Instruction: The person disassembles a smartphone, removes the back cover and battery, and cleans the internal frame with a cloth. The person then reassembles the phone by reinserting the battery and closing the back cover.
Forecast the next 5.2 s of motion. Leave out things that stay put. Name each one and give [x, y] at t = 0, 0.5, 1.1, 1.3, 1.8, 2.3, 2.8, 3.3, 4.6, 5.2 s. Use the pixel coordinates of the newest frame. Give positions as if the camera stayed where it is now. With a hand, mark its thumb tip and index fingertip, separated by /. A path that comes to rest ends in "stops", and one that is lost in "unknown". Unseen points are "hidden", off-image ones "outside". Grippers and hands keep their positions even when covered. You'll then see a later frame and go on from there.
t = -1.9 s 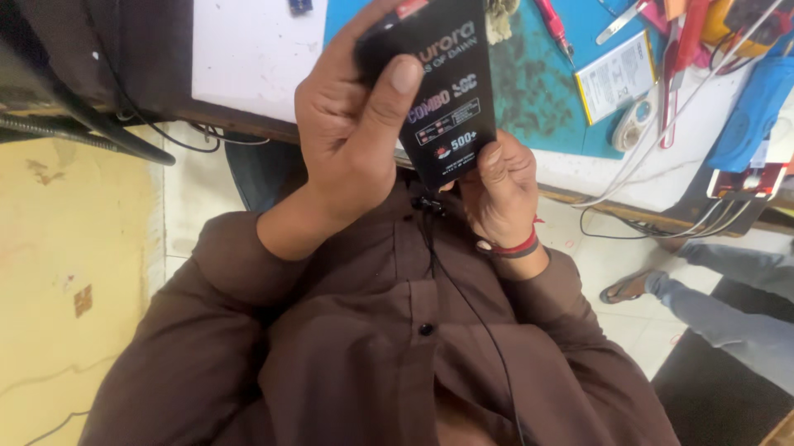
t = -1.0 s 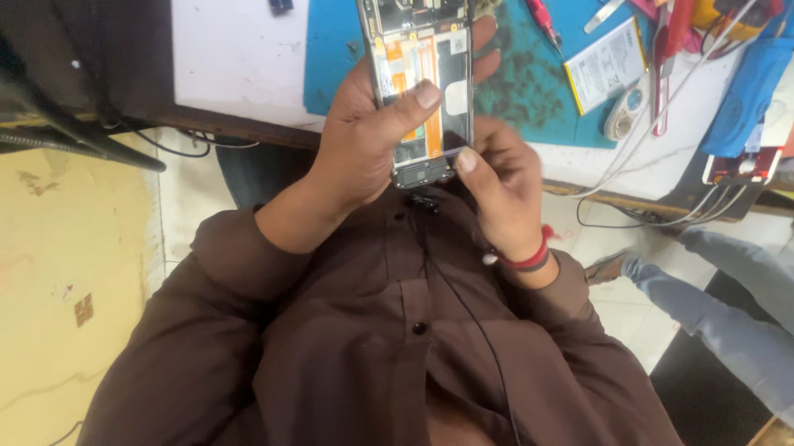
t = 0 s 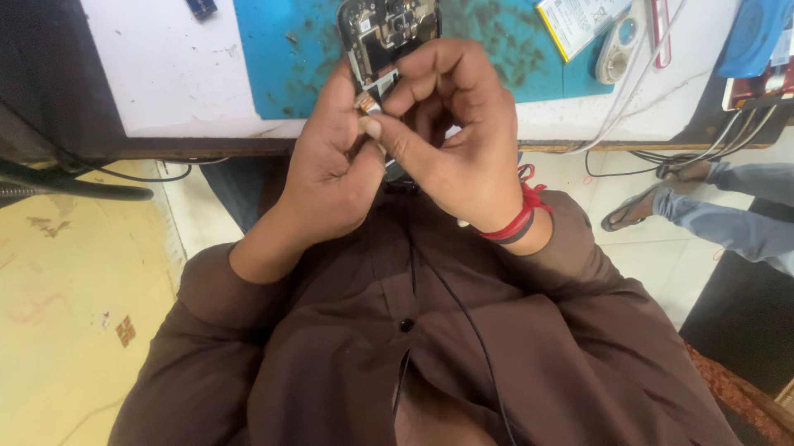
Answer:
disassembled smartphone: [392, 68] [396, 82] [398, 85] [397, 85] [393, 89] [398, 95] [392, 95] [387, 86] [397, 90] [402, 93]
left hand: [375, 140]/[392, 63] [377, 141]/[383, 57] [380, 146]/[386, 58] [385, 143]/[378, 53] [379, 119]/[373, 55] [378, 114]/[375, 56] [375, 90]/[376, 79] [369, 90]/[367, 78] [386, 121]/[367, 49] [387, 132]/[370, 61]
right hand: [378, 124]/[409, 72] [395, 109]/[408, 92] [387, 100]/[395, 78] [382, 99]/[393, 79] [384, 98]/[452, 24] [388, 77]/[447, 3] [397, 75]/[450, 4] [379, 88]/[430, 10] [408, 92]/[450, 15] [410, 97]/[460, 24]

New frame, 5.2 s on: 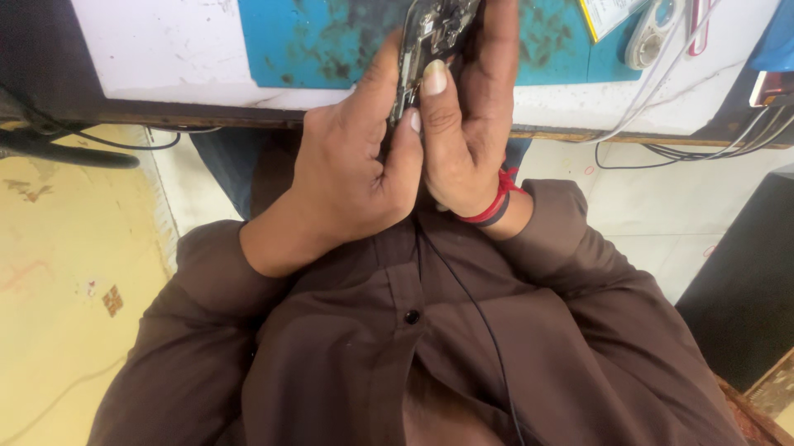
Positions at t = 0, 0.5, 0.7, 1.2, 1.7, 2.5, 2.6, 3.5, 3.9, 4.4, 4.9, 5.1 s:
disassembled smartphone: [424, 72] [424, 75] [420, 78] [425, 74] [418, 82] [432, 125] [431, 125] [420, 133] [419, 146] [411, 95] [407, 88] [407, 89]
white and yellow phone battery: [614, 10] [614, 10] [614, 10] [614, 10] [614, 10] [614, 10] [614, 10] [614, 10] [614, 10] outside outside outside
left hand: [405, 115]/[397, 32] [409, 119]/[402, 41] [411, 117]/[402, 40] [409, 118]/[397, 41] [398, 109]/[384, 25] [402, 133]/[423, 61] [401, 137]/[422, 65] [398, 101]/[445, 53] [403, 116]/[454, 84] [393, 98]/[409, 88] [380, 81]/[406, 93] [377, 73]/[398, 103]
right hand: [431, 77]/outside [436, 83]/outside [436, 81]/outside [430, 82]/outside [441, 77]/outside [430, 111]/[441, 13] [430, 107]/[443, 14] [538, 66]/[503, 17] [533, 74]/[488, 33] [576, 13]/outside [581, 21]/outside [611, 9]/outside

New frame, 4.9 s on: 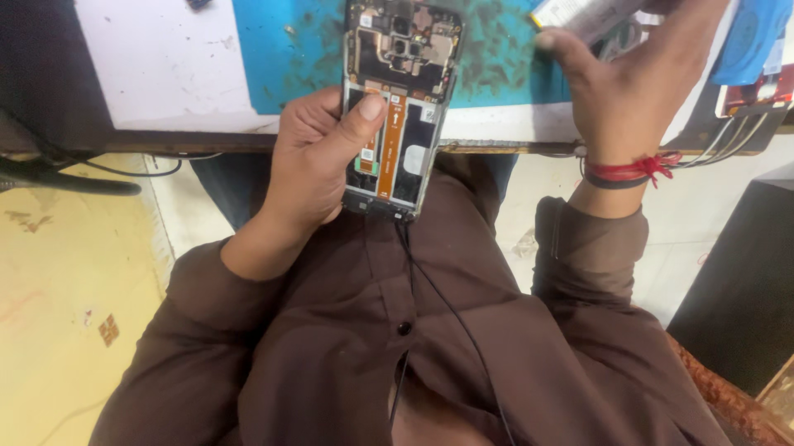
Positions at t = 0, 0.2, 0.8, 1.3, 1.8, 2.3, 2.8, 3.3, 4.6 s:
disassembled smartphone: [397, 109] [397, 110] [401, 84] [393, 81] [407, 71] stops
left hand: [371, 104]/[396, 114] [368, 97]/[390, 123] [405, 121]/[407, 103] [394, 119]/[396, 101] [406, 142]/[410, 85] [396, 152]/[396, 48] [402, 162]/[394, 64] [401, 162]/[375, 63] [394, 159]/[383, 70]
right hand: [558, 43]/outside [584, 32]/outside [788, 92]/outside [740, 90]/[777, 61] [614, 106]/[640, 43] [392, 233]/[402, 123] [368, 233]/[395, 81] [361, 241]/[402, 69] [357, 212]/[396, 63]

